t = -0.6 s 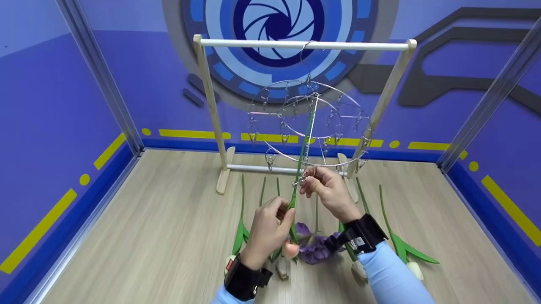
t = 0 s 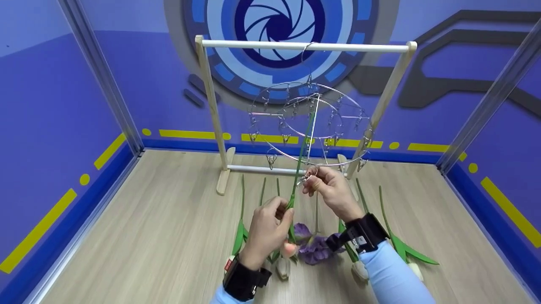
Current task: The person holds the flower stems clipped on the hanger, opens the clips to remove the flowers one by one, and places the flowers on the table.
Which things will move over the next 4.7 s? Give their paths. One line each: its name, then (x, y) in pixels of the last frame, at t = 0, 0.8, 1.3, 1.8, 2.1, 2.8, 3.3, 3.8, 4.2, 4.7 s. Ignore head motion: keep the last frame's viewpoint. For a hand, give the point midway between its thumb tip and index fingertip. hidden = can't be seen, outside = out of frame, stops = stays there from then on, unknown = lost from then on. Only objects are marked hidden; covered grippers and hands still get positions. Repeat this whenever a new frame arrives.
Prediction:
pink tulip with green stem: (294, 191) (294, 191) (294, 191) (293, 190) (291, 190) (286, 190) (278, 197) (271, 201) (268, 201) (265, 201)
round metal clip hanger: (310, 125) (306, 124) (302, 124) (300, 126) stops
left hand: (295, 213) (294, 214) (293, 214) (292, 213) (291, 212) (282, 209) (273, 210) (266, 211) (263, 211) (259, 210)
right hand: (309, 181) (308, 180) (309, 177) (317, 175) (319, 175) (328, 180) (329, 185) (336, 192) (340, 198) (334, 203)

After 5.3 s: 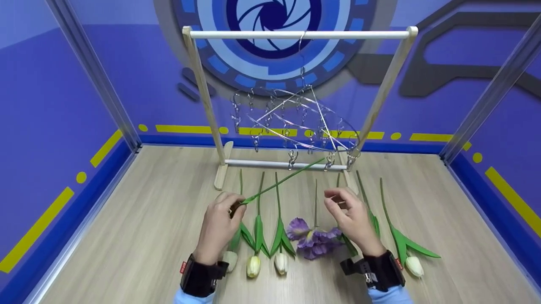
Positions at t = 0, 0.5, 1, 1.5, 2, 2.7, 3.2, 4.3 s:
pink tulip with green stem: (256, 196) (246, 196) (234, 193) (228, 193) (224, 194) (218, 202) (215, 208) (215, 215)
left hand: (249, 206) (243, 206) (232, 204) (226, 205) (221, 206) (216, 210) (217, 214) (216, 223)
right hand: (328, 200) (323, 202) (317, 204) (312, 206) (305, 209) (303, 210) (299, 214) (299, 214)

